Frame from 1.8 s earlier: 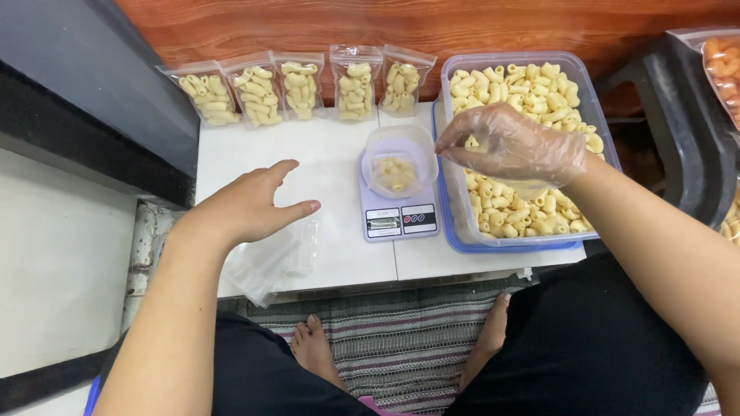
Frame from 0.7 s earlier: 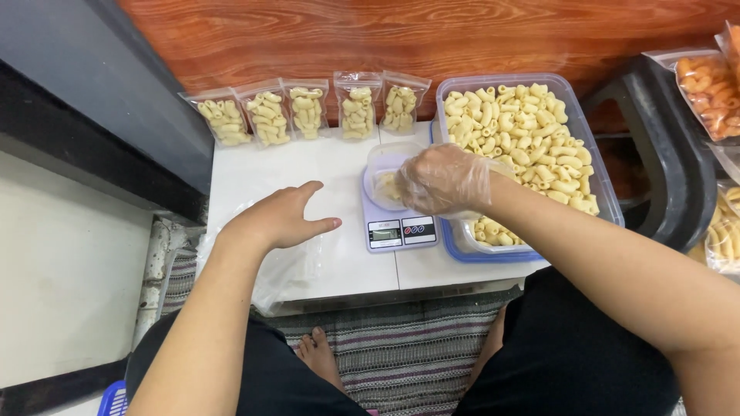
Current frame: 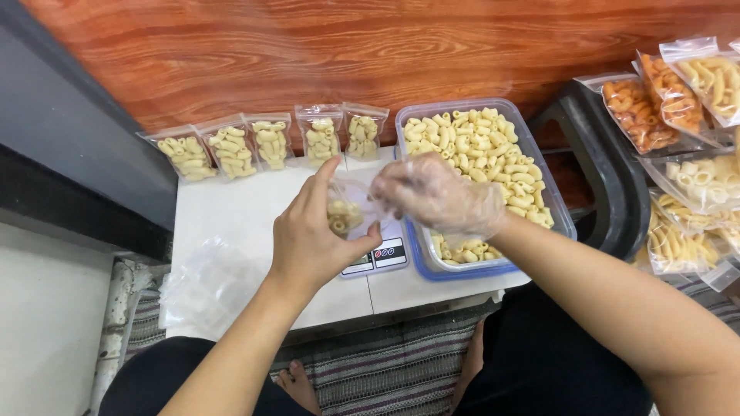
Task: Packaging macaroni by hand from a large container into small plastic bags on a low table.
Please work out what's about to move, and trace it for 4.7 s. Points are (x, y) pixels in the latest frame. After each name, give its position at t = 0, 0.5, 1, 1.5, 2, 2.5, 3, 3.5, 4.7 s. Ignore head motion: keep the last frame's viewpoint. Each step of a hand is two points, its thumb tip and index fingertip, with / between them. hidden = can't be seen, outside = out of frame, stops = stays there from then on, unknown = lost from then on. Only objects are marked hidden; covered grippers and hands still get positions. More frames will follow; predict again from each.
small clear zip bag of macaroni: (348, 211) (350, 215) (362, 220) (362, 224) (377, 238) (366, 227) (366, 226) (373, 237) (369, 241)
pinch of macaroni pieces: hidden hidden (420, 173) (384, 209) hidden hidden hidden hidden hidden
left hand: (378, 227)/(339, 157) (377, 230)/(349, 167) (385, 241)/(362, 174) (386, 245)/(364, 166) (398, 260)/(388, 177) (400, 250)/(377, 165) (405, 253)/(373, 162) (406, 258)/(388, 171) (399, 273)/(382, 174)
right hand: (384, 182)/(379, 202) (461, 221)/(463, 202) (420, 186)/(416, 164) (397, 217)/(390, 207) (402, 250)/(395, 247) (379, 227)/(373, 215) (373, 213)/(368, 197) (382, 226)/(377, 208) (382, 253)/(374, 241)

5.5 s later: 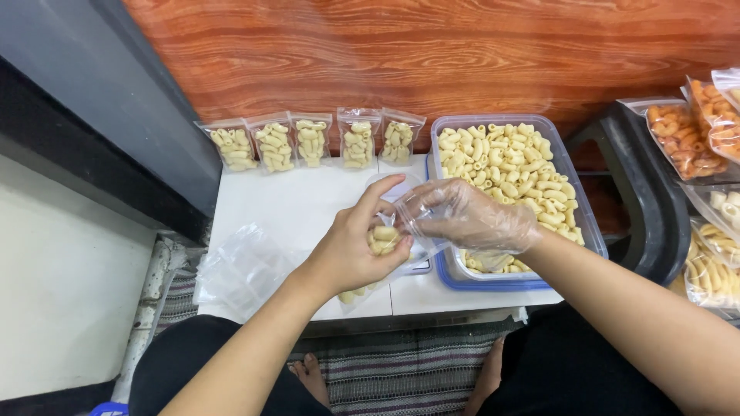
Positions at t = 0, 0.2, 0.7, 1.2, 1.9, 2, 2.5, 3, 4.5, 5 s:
small clear zip bag of macaroni: (384, 246) (373, 253) (376, 245) (371, 237) (382, 256) (378, 250) (379, 239) (381, 235) (395, 212) (395, 212)
left hand: (409, 246)/(402, 177) (406, 240)/(394, 173) (407, 234)/(386, 169) (401, 230)/(387, 169) (391, 209)/(392, 217) (390, 209)/(393, 214) (381, 190)/(387, 207) (387, 194)/(393, 207) unknown
right hand: (410, 233)/(402, 231) (432, 223)/(410, 233) (427, 202)/(409, 233) (414, 217)/(414, 180) (422, 215)/(422, 219) (418, 215)/(418, 220) (413, 208)/(421, 218) (401, 201)/(410, 210) (440, 167)/(434, 164) (424, 192)/(418, 189)

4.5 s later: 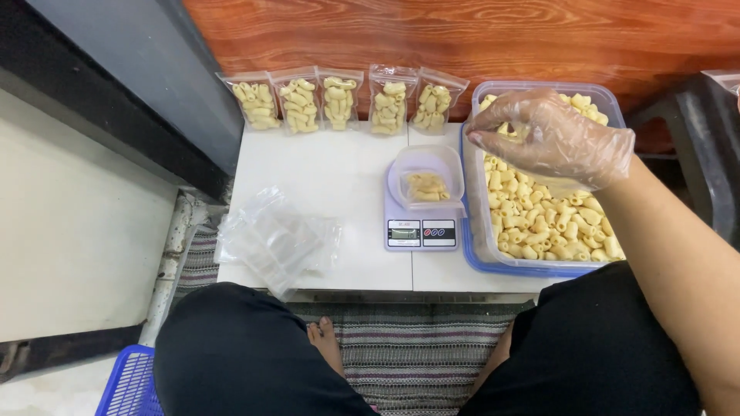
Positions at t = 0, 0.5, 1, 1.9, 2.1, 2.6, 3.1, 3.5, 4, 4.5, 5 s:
small clear zip bag of macaroni: (427, 188) (427, 188) (412, 181) (397, 116) (320, 100) (247, 118) (256, 119) (256, 117) (249, 116) stops
right hand: (482, 138)/(473, 135) (461, 166)/(453, 163) (444, 196)/(439, 191) (417, 98)/(426, 85) (343, 91)/(335, 67) (251, 105)/(260, 99) (262, 104)/(267, 94) (269, 108)/(268, 93) (251, 106)/(246, 87) (302, 257)/(293, 242) (303, 235)/(293, 231)

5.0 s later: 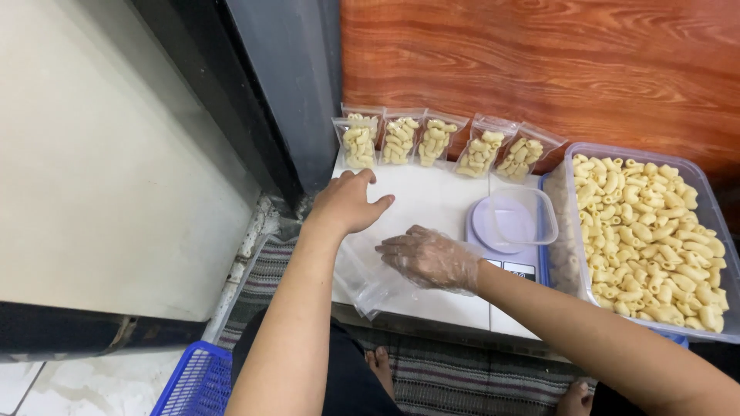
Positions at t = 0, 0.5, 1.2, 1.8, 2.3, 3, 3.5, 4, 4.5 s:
small clear zip bag: (399, 257) (513, 180) (590, 205) (562, 222) (559, 184) (570, 255) (572, 253) (577, 252) (555, 273)
left hand: (388, 198)/(370, 184) (440, 169)/(426, 158) (599, 246)/(577, 251) (557, 247)/(559, 255) (570, 250)/(566, 254) (566, 283)/(606, 227) (583, 284)/(603, 223) (601, 289)/(584, 232) (613, 268)/(590, 235)
right hand: (398, 264)/(387, 258) (556, 194)/(537, 183) (625, 253)/(596, 226) (599, 250)/(576, 222) (583, 235)/(583, 227) (573, 265)/(571, 264) (563, 261)/(559, 255) (632, 264)/(610, 248) (610, 267)/(607, 267)

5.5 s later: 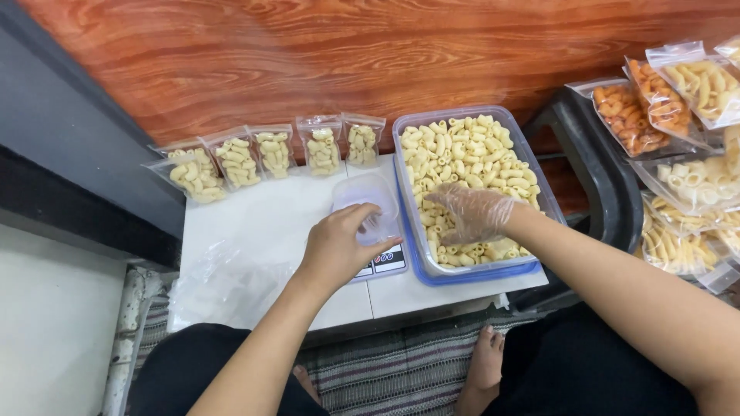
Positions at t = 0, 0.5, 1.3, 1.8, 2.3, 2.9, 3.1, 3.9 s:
small clear zip bag: (375, 228) (383, 222) (388, 228) (392, 225) (391, 229) (390, 227) (391, 230) (395, 246)
handful of macaroni pieces: hidden hidden (437, 209) (415, 203) (405, 206) (409, 216) (407, 217) hidden
left hand: (392, 241)/(378, 213) (406, 234)/(385, 208) (410, 238)/(389, 208) (421, 240)/(393, 202) (425, 243)/(396, 201) (420, 242)/(394, 199) (419, 244)/(395, 200) (426, 257)/(411, 211)
right hand: (445, 243)/(428, 196) (443, 235)/(428, 206) (437, 221)/(431, 204) (433, 203)/(413, 194) (417, 211)/(401, 192) (412, 225)/(402, 209) (409, 225)/(398, 203) (428, 242)/(395, 245)

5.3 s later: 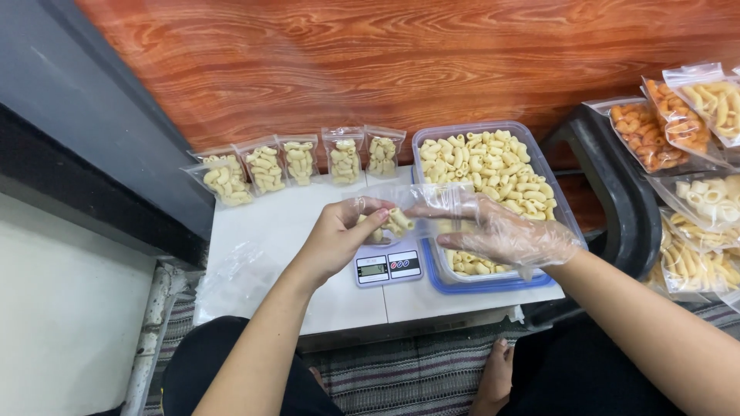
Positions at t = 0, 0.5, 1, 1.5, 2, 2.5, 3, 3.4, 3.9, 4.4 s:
small clear zip bag: (407, 211) (401, 219) (385, 211) (398, 217) (397, 216) (403, 224) (400, 228) (398, 232) (397, 208) (392, 208)
handful of macaroni pieces: (393, 222) (390, 236) (387, 226) (372, 232) (370, 231) (372, 235) (380, 245) (377, 254) (375, 229) (371, 224)
left hand: (387, 216)/(392, 210) (401, 235)/(394, 212) (395, 222)/(385, 203) (404, 231)/(396, 207) (398, 228)/(393, 209) (407, 243)/(400, 209) (409, 245)/(407, 199) (383, 207)/(390, 190) (387, 216)/(383, 210) (374, 220)/(373, 190)
right hand: (437, 244)/(410, 215) (445, 252)/(417, 238) (445, 214)/(423, 211) (477, 248)/(408, 215) (457, 246)/(408, 220) (476, 260)/(398, 217) (467, 261)/(400, 221) (457, 279)/(403, 236) (448, 202)/(426, 209) (442, 192)/(427, 201)

